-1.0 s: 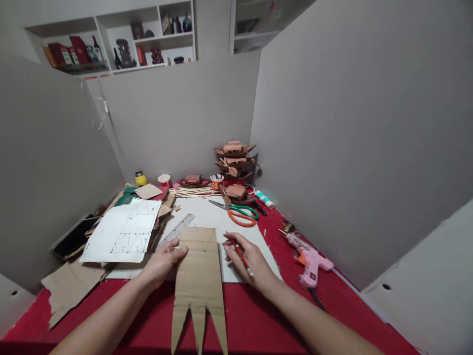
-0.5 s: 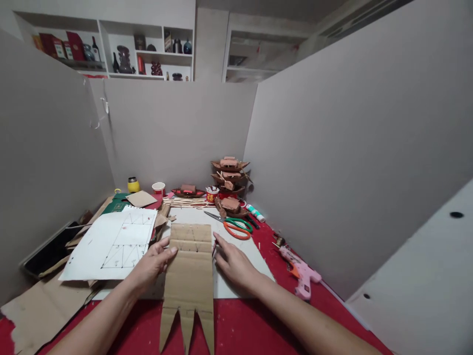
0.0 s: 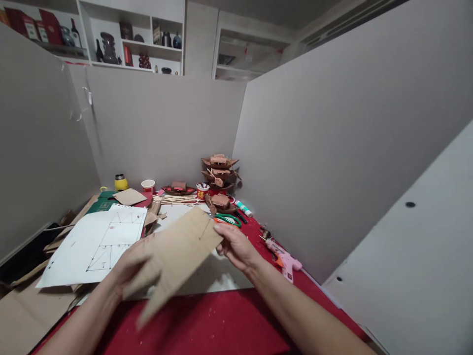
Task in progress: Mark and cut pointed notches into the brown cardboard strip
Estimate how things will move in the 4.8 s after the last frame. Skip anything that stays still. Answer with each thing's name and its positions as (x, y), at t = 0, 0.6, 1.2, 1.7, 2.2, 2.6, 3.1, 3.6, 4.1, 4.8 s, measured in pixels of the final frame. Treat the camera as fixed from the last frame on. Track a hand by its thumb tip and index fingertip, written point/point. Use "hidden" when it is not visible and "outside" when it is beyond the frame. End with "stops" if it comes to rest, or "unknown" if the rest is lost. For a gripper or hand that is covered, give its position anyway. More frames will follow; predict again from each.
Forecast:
brown notched cardboard strip: (177, 254) (158, 220) (147, 224) (141, 219) (133, 205) (145, 212) (153, 214) stops
scissors with orange and green handles: (225, 219) (225, 219) (218, 223) (241, 213) (199, 265) (221, 257) (210, 258) stops
left hand: (165, 239)/(176, 245) (168, 238)/(175, 246) (161, 246)/(167, 240) (156, 239)/(159, 243) (152, 226)/(157, 230) (163, 231)/(162, 237) (169, 237)/(168, 243) (170, 238)/(170, 244) (170, 238)/(168, 250) (165, 236)/(165, 240)
right hand: (211, 227)/(210, 235) (214, 226)/(213, 221) (221, 222)/(220, 218) (228, 222)/(228, 220) (202, 289)/(204, 281) (214, 259)/(219, 267) (232, 229)/(232, 223) unknown

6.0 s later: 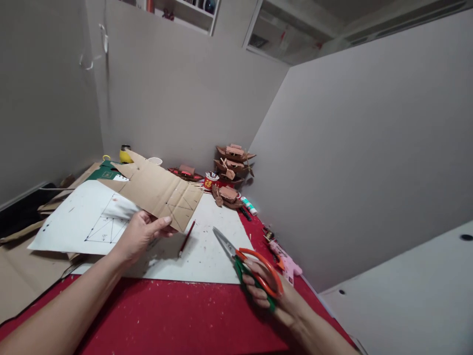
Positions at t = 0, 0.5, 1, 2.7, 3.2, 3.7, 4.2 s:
brown notched cardboard strip: (159, 193) (160, 192) (162, 194) (148, 188) (157, 190) stops
scissors with orange and green handles: (242, 260) (258, 259) (259, 261) (197, 257) (200, 260) stops
left hand: (174, 218)/(173, 223) (176, 220)/(176, 226) (181, 222)/(177, 228) (165, 214)/(167, 218) (174, 220)/(174, 231) (174, 221)/(171, 233) (176, 222)/(176, 232)
right hand: (245, 260)/(240, 258) (254, 259)/(257, 264) (258, 262)/(261, 267) (200, 281)/(193, 263) (204, 285)/(200, 279) (204, 285)/(201, 279) (204, 281)/(205, 282)

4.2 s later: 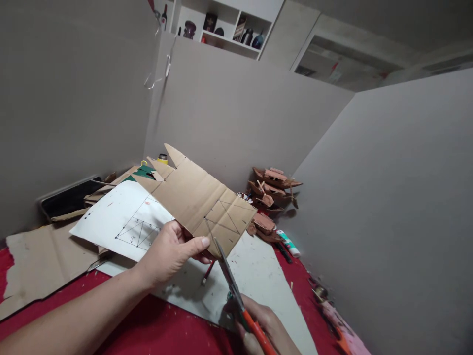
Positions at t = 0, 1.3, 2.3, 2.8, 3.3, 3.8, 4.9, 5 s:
brown notched cardboard strip: (200, 202) (198, 203) (204, 211) (204, 215) (206, 215) stops
left hand: (217, 240)/(214, 253) (215, 234)/(211, 254) (221, 241)/(217, 261) (222, 240)/(220, 265) (222, 242)/(219, 264) (219, 238)/(217, 269) (217, 240)/(214, 279) (216, 240)/(214, 277)

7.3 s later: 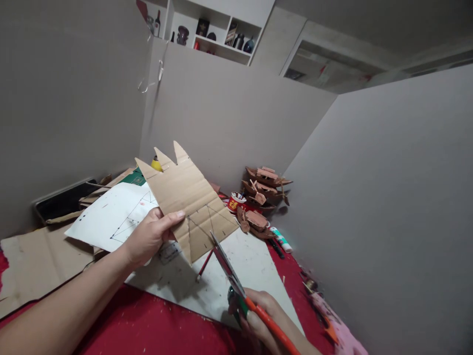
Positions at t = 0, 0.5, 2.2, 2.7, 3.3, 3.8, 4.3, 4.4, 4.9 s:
brown notched cardboard strip: (188, 202) (188, 197) (196, 206) (194, 206) (195, 208) (196, 207) (196, 205) (200, 209) (202, 211)
left hand: (187, 212)/(192, 210) (203, 234)/(203, 219) (211, 249)/(210, 238) (210, 250)/(210, 242) (213, 250)/(207, 253) (215, 251)/(209, 254) (207, 240)/(198, 244) (208, 243)/(206, 241) (211, 246)/(210, 243)
right hand: (246, 310)/(241, 323) (248, 319)/(236, 330) (244, 322)/(231, 322) (244, 316)/(241, 333) (241, 313)/(243, 333) (242, 317)/(249, 332) (241, 314)/(246, 330) (240, 313)/(244, 329) (241, 315)/(250, 331)

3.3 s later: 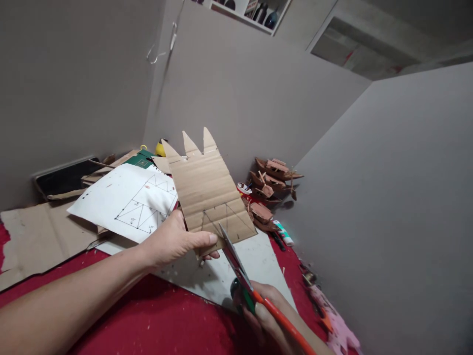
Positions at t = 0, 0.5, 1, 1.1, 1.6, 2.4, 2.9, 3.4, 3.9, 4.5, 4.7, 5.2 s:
brown notched cardboard strip: (209, 192) (210, 192) (210, 190) (213, 194) (216, 197) (218, 199) (218, 198) (220, 201) (221, 205) (181, 163) (183, 168) (191, 178)
scissors with orange and green handles: (248, 285) (248, 285) (246, 281) (245, 281) (248, 283) (246, 284) (246, 286) (246, 284) (249, 288) (251, 273) (254, 284) (238, 278)
left hand: (229, 239)/(219, 241) (231, 239)/(222, 242) (221, 228)/(210, 231) (223, 231)/(217, 228) (225, 234)/(221, 231) (228, 242)/(226, 235) (230, 243)/(223, 239) (222, 229)/(213, 233) (223, 235)/(223, 231) (201, 194)/(199, 189) (203, 197)/(198, 196) (209, 206)/(202, 216)
right hand: (252, 302)/(249, 319) (252, 306)/(254, 318) (250, 302)/(251, 315) (249, 301)/(248, 314) (251, 303)/(256, 318) (250, 305)/(244, 316) (248, 307)/(256, 321) (253, 305)/(246, 321) (251, 304)/(257, 329) (255, 292)/(250, 307) (256, 311)/(251, 314) (241, 299)/(241, 312)

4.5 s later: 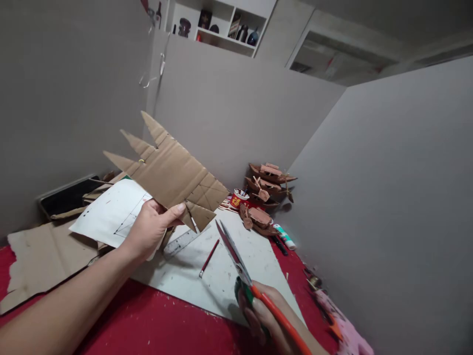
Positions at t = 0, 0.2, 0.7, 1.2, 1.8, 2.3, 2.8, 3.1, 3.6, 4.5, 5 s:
brown notched cardboard strip: (172, 177) (174, 182) (182, 191) (184, 198) (196, 210) (197, 212) (202, 210) (199, 213) (199, 213) (172, 183) (186, 190)
scissors with orange and green handles: (247, 279) (249, 290) (234, 286) (232, 285) (235, 287) (235, 288) (236, 293) (234, 291) (238, 292) (246, 317) (244, 293)
left hand: (191, 205)/(191, 200) (194, 208)/(191, 207) (199, 216)/(195, 226) (199, 218)/(182, 238) (204, 227)/(181, 252) (208, 229)/(205, 232) (210, 232)/(187, 256) (208, 233)/(202, 238) (205, 228)/(205, 232) (179, 201)/(177, 206) (181, 216)/(173, 221)
right hand: (250, 298)/(248, 315) (250, 316)/(249, 322) (236, 305)/(240, 321) (230, 304)/(242, 320) (236, 306)/(237, 320) (234, 308)/(243, 321) (232, 313)/(245, 324) (229, 307)/(237, 318) (233, 312)/(245, 324) outside/(259, 350) (259, 322)/(258, 336)

